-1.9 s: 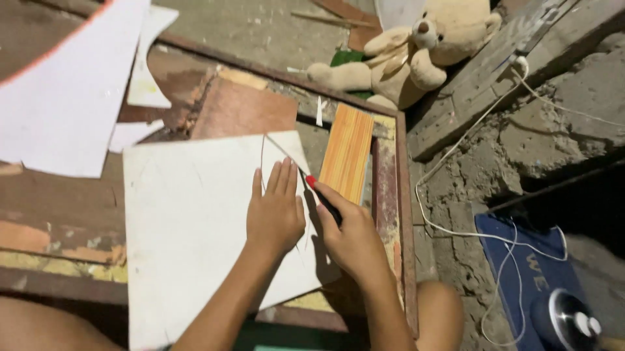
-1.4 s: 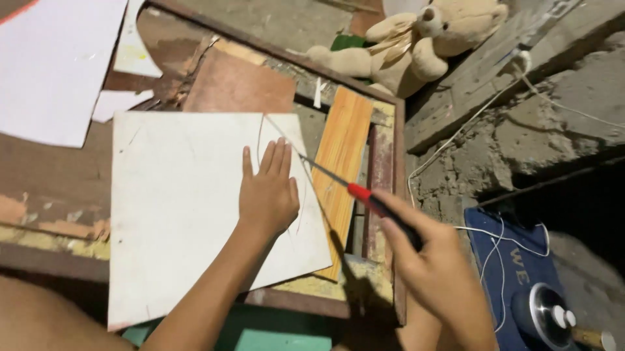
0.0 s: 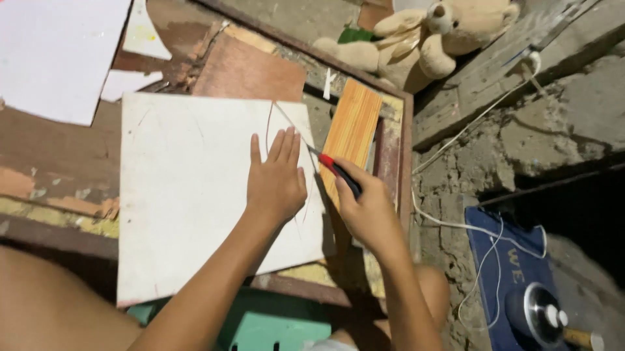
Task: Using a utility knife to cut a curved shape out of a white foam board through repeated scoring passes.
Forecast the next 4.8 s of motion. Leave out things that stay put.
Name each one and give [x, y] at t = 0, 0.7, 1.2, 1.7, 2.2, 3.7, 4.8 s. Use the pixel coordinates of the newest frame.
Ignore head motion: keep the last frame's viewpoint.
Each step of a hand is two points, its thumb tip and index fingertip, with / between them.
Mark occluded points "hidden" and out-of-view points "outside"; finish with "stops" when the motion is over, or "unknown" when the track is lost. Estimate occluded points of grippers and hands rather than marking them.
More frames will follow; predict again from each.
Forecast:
red and black handled knife: [332, 166] [357, 181] [355, 178] [354, 171] [326, 146] [347, 180] [330, 154]
right hand: [336, 175]/[331, 154] [370, 201]/[362, 175] [369, 198]/[362, 170] [367, 191]/[356, 169] [326, 153]/[322, 138] [359, 205]/[351, 176] [334, 172]/[328, 148]

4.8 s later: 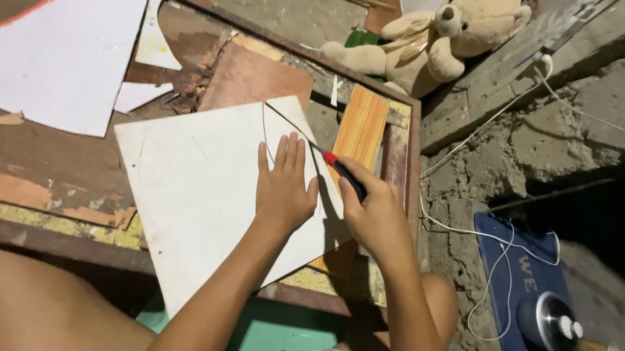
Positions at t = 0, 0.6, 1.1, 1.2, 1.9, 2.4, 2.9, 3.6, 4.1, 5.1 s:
red and black handled knife: [337, 165] [373, 182] [371, 183] [352, 169] [333, 159] [364, 155] [359, 179] [327, 165] [347, 148] [363, 181]
square white foam board: [232, 195] [235, 203] [237, 201] [236, 196] [236, 201] [242, 186] [235, 200] [237, 197] stops
left hand: [319, 179]/[302, 144] [317, 179]/[301, 140] [311, 174]/[303, 140] [310, 174]/[302, 140] [309, 179]/[308, 146] [312, 178]/[308, 142] [311, 180]/[307, 144] [310, 180]/[309, 148] [308, 172]/[299, 136] [309, 169]/[302, 134]
right hand: [341, 182]/[335, 159] [395, 207]/[384, 180] [387, 208]/[373, 181] [368, 194]/[360, 168] [336, 162]/[330, 150] [383, 169]/[372, 155] [370, 194]/[367, 171] [327, 172]/[327, 157] [350, 155]/[341, 139] [375, 200]/[365, 173]

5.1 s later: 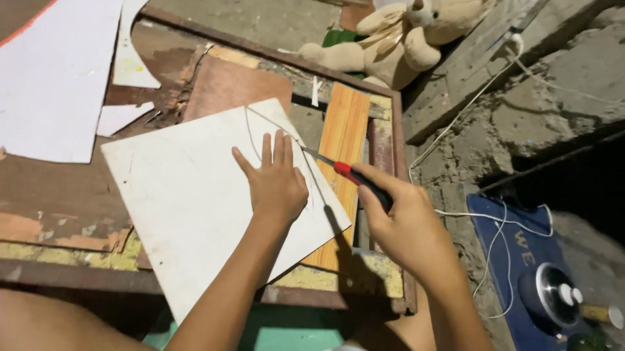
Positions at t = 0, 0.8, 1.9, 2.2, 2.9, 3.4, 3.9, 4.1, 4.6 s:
red and black handled knife: [347, 172] [320, 147] [316, 152] [323, 145] [329, 180] [318, 155] [303, 167] [321, 165] [320, 164]
left hand: [297, 167]/[287, 134] [296, 168]/[288, 135] [301, 170]/[294, 136] [302, 170]/[294, 136] [307, 171]/[298, 136] [307, 181]/[295, 146] [294, 182]/[291, 145] [302, 175]/[292, 142] [298, 172]/[293, 140]
right hand: [360, 188]/[349, 164] [321, 149]/[317, 137] [321, 160]/[314, 143] [332, 169]/[326, 145] [337, 215]/[329, 175] [322, 185]/[316, 161] [307, 205]/[296, 177] [326, 201]/[319, 169] [323, 198]/[320, 175]

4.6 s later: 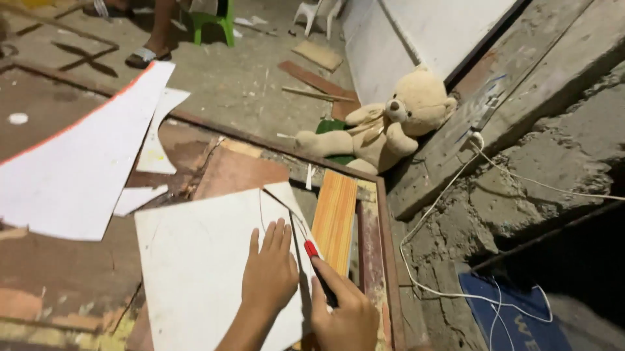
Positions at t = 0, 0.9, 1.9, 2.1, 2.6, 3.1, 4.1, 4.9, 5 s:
red and black handled knife: [311, 251] [323, 256] [322, 262] [309, 269] [367, 291] [351, 304] [378, 315] [373, 296] [372, 294]
square white foam board: [227, 271] [229, 276] [239, 265] [239, 269] [242, 273] [244, 269] [239, 281] stops
right hand: [314, 283]/[312, 261] [328, 281]/[321, 263] [324, 292]/[321, 271] [306, 305]/[304, 280] [404, 328]/[391, 296] [371, 341]/[364, 313] outside/[396, 326] [394, 335]/[378, 296] [393, 332]/[376, 295]

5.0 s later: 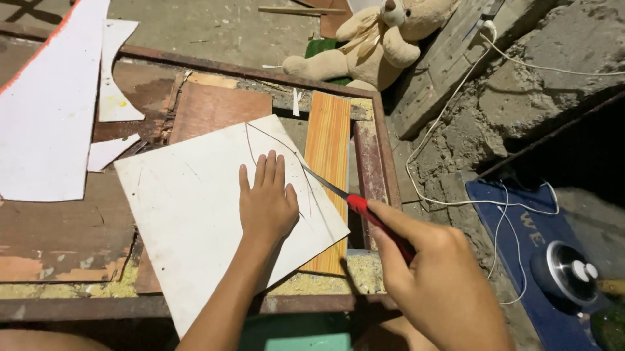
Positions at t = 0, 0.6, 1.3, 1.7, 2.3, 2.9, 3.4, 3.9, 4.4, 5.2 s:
red and black handled knife: [359, 205] [348, 187] [299, 161] [294, 161] [295, 162] [324, 170] [329, 179] [307, 162] [290, 154] [287, 167]
right hand: [383, 238]/[364, 206] [364, 208]/[353, 185] [298, 174]/[293, 155] [295, 170]/[289, 153] [297, 171]/[290, 154] [333, 195]/[326, 163] [348, 208]/[335, 173] [306, 183]/[300, 163] [288, 160]/[284, 149] [292, 189]/[284, 167]

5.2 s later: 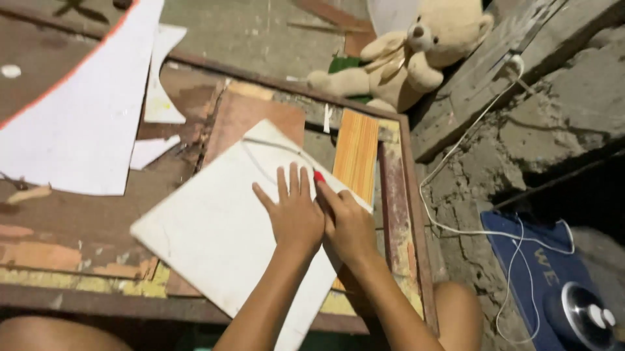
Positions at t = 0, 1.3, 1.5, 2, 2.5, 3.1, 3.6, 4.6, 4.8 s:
red and black handled knife: [320, 181] [335, 196] [335, 196] [335, 196] [330, 182] [316, 187] [316, 195] [303, 193] [307, 194]
yellow-orange wood-grain plank: [354, 175] [372, 190] [370, 190] [357, 198] stops
left hand: [314, 197]/[303, 168] [307, 191]/[303, 167] [305, 187]/[303, 167] [304, 190]/[306, 170] [308, 189]/[298, 162] [309, 190]/[297, 161] [308, 189]/[297, 161] [299, 194]/[295, 161] [297, 192]/[293, 166]
right hand: [324, 204]/[318, 181] [314, 277]/[379, 231] [317, 279]/[375, 234] [378, 276]/[375, 274] [323, 201]/[325, 181] [313, 201]/[316, 181] [316, 215]/[317, 192] [304, 225]/[306, 195] [313, 232]/[308, 198]

